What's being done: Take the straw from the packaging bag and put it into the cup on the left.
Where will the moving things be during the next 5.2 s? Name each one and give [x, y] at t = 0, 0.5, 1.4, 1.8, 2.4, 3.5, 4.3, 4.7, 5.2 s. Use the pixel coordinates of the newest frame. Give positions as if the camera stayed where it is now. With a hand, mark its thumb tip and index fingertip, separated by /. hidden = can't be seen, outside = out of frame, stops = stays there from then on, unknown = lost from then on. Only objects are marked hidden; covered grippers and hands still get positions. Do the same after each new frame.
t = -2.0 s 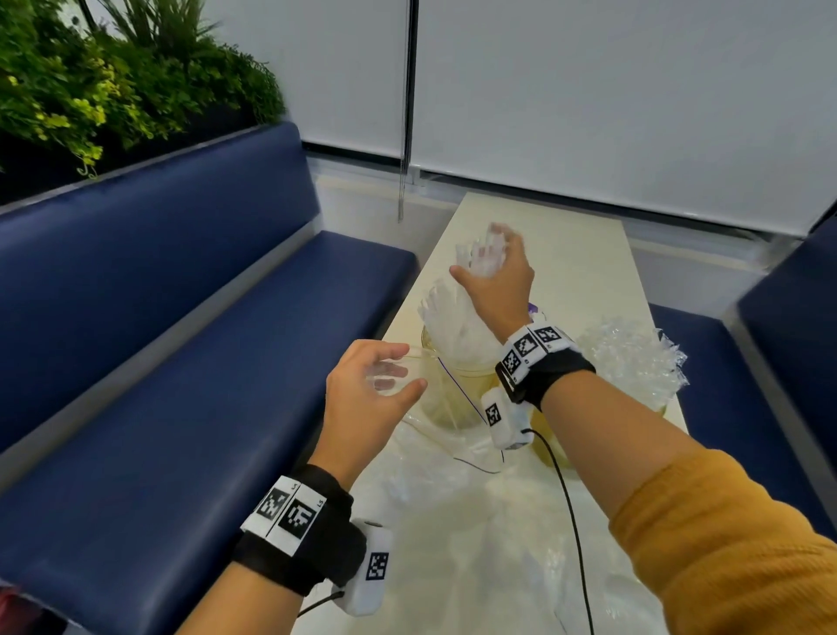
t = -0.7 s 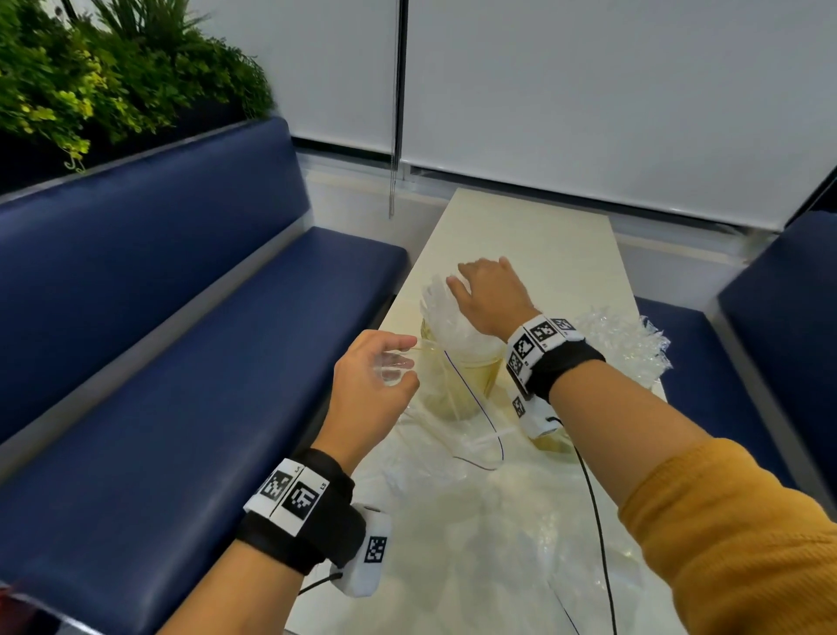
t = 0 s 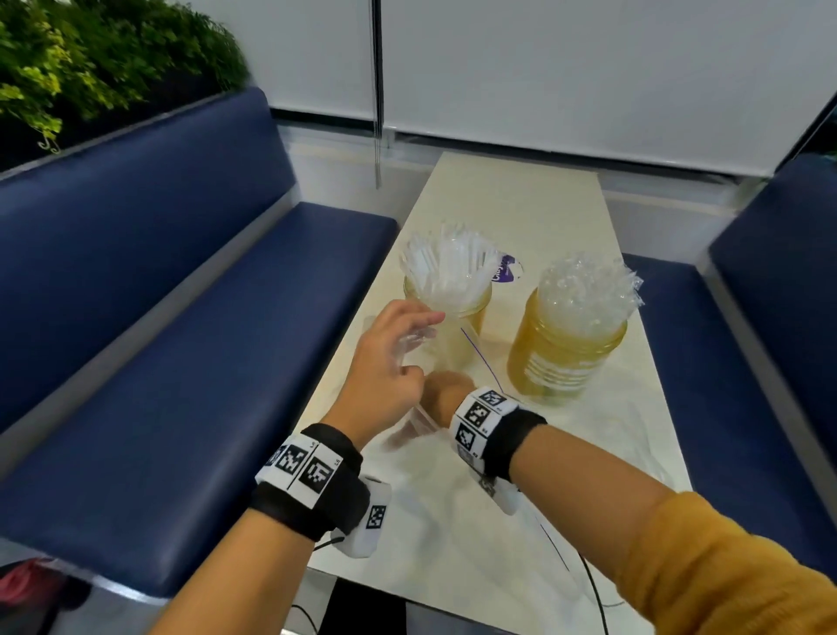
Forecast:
bunch of wrapped straws: hidden hidden [511, 148] [460, 136] [449, 113] [453, 264] [445, 269] [445, 269] hidden
left hand: [406, 372]/[446, 322] [404, 381]/[446, 334] [437, 344]/[452, 312] [498, 205]/[455, 186] [480, 95]/[468, 117] [461, 250]/[455, 191] [432, 232]/[434, 212] [439, 237]/[454, 229] [371, 231]/[398, 207]
right hand: [386, 447]/[422, 404] [441, 412]/[445, 405] [500, 238]/[501, 225] [449, 226]/[443, 199] [481, 232]/[478, 202] [458, 232]/[460, 228] [463, 227]/[466, 205] [442, 250]/[459, 231] [455, 224]/[457, 217]

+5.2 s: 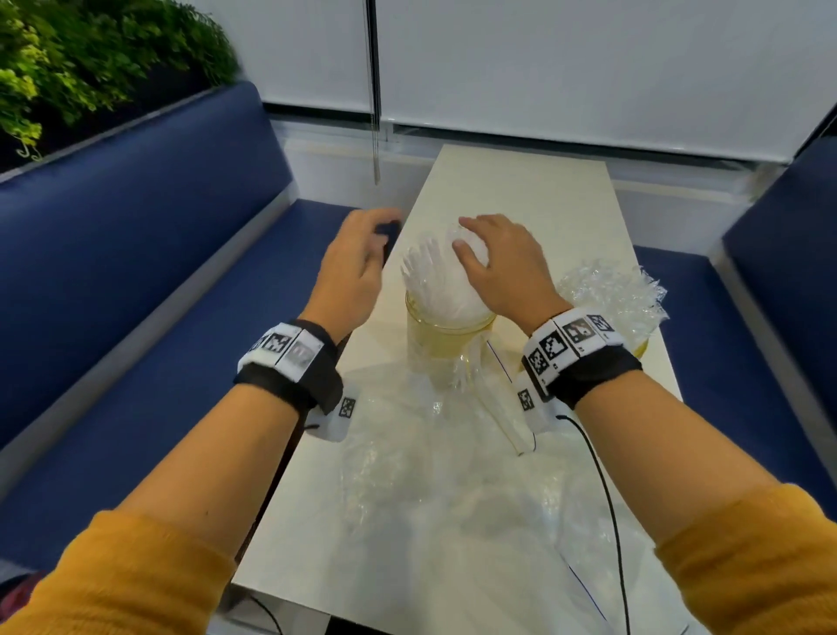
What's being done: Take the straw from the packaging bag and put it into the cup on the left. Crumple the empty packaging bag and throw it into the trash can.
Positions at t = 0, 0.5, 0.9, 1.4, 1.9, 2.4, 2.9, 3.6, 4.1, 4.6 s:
clear plastic packaging bag: [451, 471] [432, 440] [461, 402] [552, 432] [479, 504] [501, 542] [485, 510] [488, 434] [470, 453] [488, 492]
left hand: [369, 245]/[397, 219] [339, 382]/[362, 384] [364, 314]/[347, 293] [461, 369]/[475, 395] [419, 400]/[436, 406] [509, 417]/[515, 437] [483, 436]/[464, 417] [411, 383]/[413, 363] [407, 445]/[379, 384] [406, 474]/[421, 485]
right hand: [461, 235]/[462, 226] [458, 348]/[452, 375] [637, 345]/[600, 327] [720, 550]/[693, 587] [642, 495]/[647, 511] [612, 485]/[592, 478] [611, 453]/[554, 500] [678, 482]/[575, 443] [604, 485]/[587, 434] [634, 518]/[655, 559]

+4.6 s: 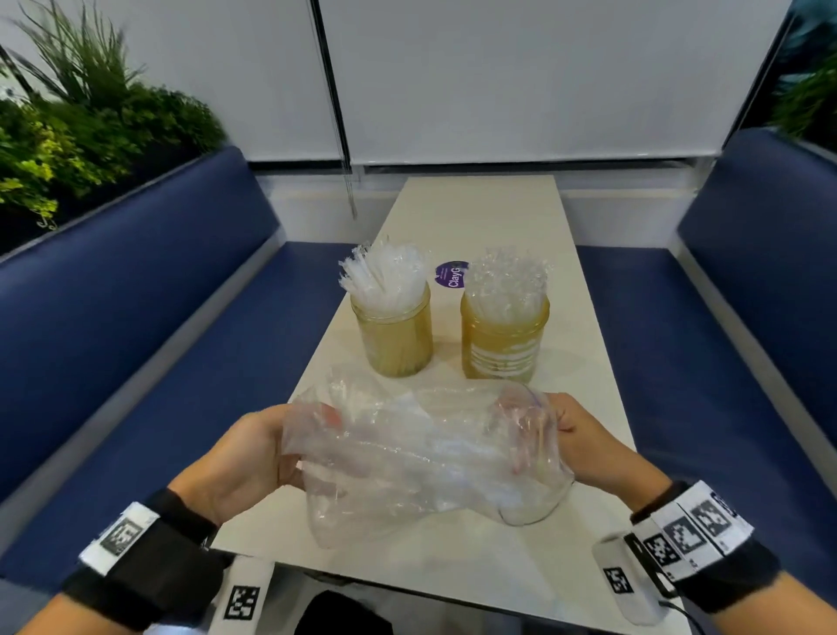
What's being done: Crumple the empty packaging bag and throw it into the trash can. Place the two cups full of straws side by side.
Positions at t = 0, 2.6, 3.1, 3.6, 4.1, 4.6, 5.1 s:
clear plastic packaging bag: [425, 452] hidden [287, 510] hidden hidden hidden hidden
pale yellow cup of white straws: [392, 325] [392, 325] [392, 325] [392, 325] [399, 321] [417, 333] [427, 282]
amber labelled cup of clear straws: [504, 334] [504, 334] [504, 334] [504, 334] [496, 341] [493, 349] [498, 304]

